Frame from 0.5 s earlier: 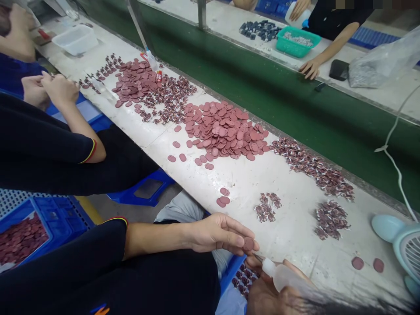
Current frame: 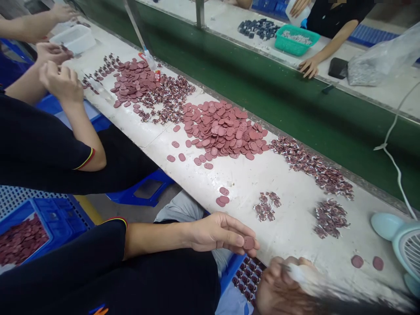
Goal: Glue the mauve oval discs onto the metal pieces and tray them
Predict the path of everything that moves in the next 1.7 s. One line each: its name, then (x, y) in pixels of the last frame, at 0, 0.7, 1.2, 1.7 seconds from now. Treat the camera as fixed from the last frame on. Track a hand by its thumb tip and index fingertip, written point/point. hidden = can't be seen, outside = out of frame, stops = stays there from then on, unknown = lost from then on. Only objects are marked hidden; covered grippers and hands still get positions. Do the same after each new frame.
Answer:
mauve oval disc: (249, 242) (237, 226) (241, 234) (250, 246)
small mauve and silver metal piece: hidden (261, 212) (262, 256) (257, 250)
left hand: (246, 245)/(255, 238) (237, 227)/(243, 224) (240, 237)/(246, 229) (246, 255)/(253, 240)

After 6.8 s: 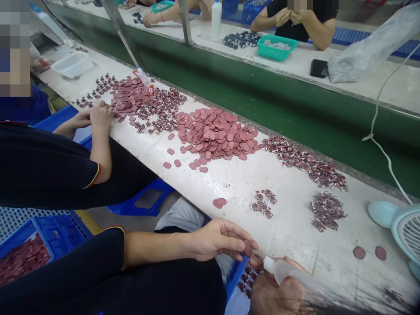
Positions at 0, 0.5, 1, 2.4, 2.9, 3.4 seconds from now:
clear glue bottle with needle tip: hidden (312, 273) hidden (307, 254) stops
mauve oval disc: (247, 248) (247, 245) (232, 222) (245, 243) outside outside
small mauve and silver metal piece: hidden hidden (273, 221) (251, 242) outside outside
left hand: (247, 248)/(252, 242) (246, 246)/(250, 239) (232, 221)/(235, 220) (244, 248)/(241, 245) (245, 248)/(245, 234) (224, 201)/(226, 199)

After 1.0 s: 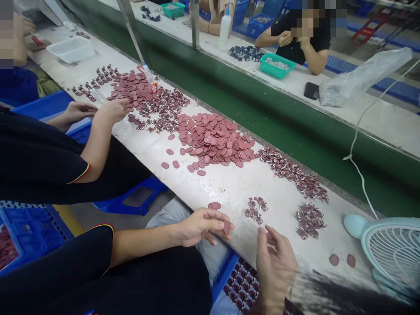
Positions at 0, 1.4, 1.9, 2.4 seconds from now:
mauve oval disc: (226, 227) (238, 247) outside outside
small mauve and silver metal piece: (264, 227) (244, 246) outside outside
left hand: (228, 226)/(229, 225) (237, 252)/(234, 249) (238, 252)/(238, 239) (219, 205)/(220, 204)

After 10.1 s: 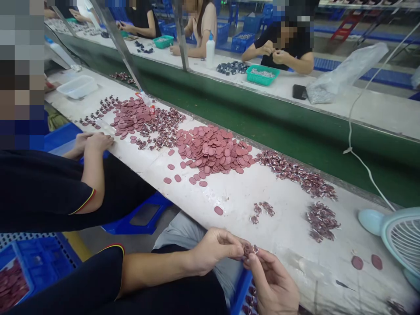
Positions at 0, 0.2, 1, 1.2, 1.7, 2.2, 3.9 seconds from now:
mauve oval disc: (247, 250) (259, 266) outside outside outside outside hidden
mauve oval disc: (219, 210) (219, 210) (218, 212) (227, 219) (225, 221) (227, 232) (228, 235)
small mauve and silver metal piece: (253, 250) (266, 268) outside outside outside outside hidden
left hand: (248, 253)/(248, 259) (243, 252)/(241, 243) (223, 219)/(217, 213) (228, 225)/(228, 215) (226, 225)/(228, 214) (228, 234)/(231, 225) (230, 237)/(232, 228)

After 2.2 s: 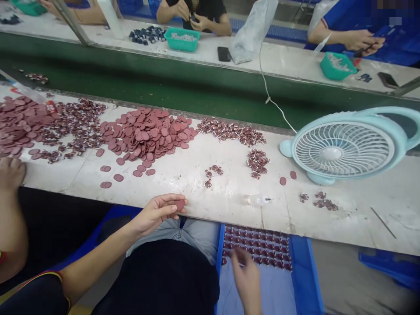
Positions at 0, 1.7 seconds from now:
right hand: (232, 252)/(233, 252) (227, 241)/(227, 238)

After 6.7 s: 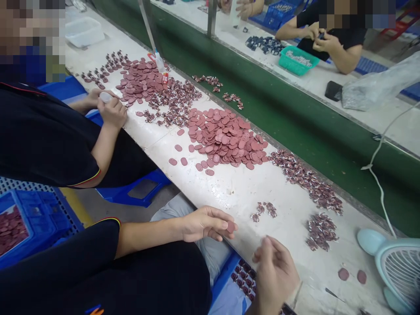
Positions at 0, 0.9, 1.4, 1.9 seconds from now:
mauve oval disc: (230, 227) (241, 254) (240, 252) (267, 303)
small mauve and silver metal piece: (266, 239) (247, 254) (246, 253) (273, 308)
left hand: (230, 228)/(234, 224) (239, 261)/(246, 246) (241, 261)/(236, 253) (249, 269)/(246, 258)
right hand: (267, 236)/(266, 238) (242, 257)/(248, 253) (242, 258)/(246, 256) (272, 313)/(277, 308)

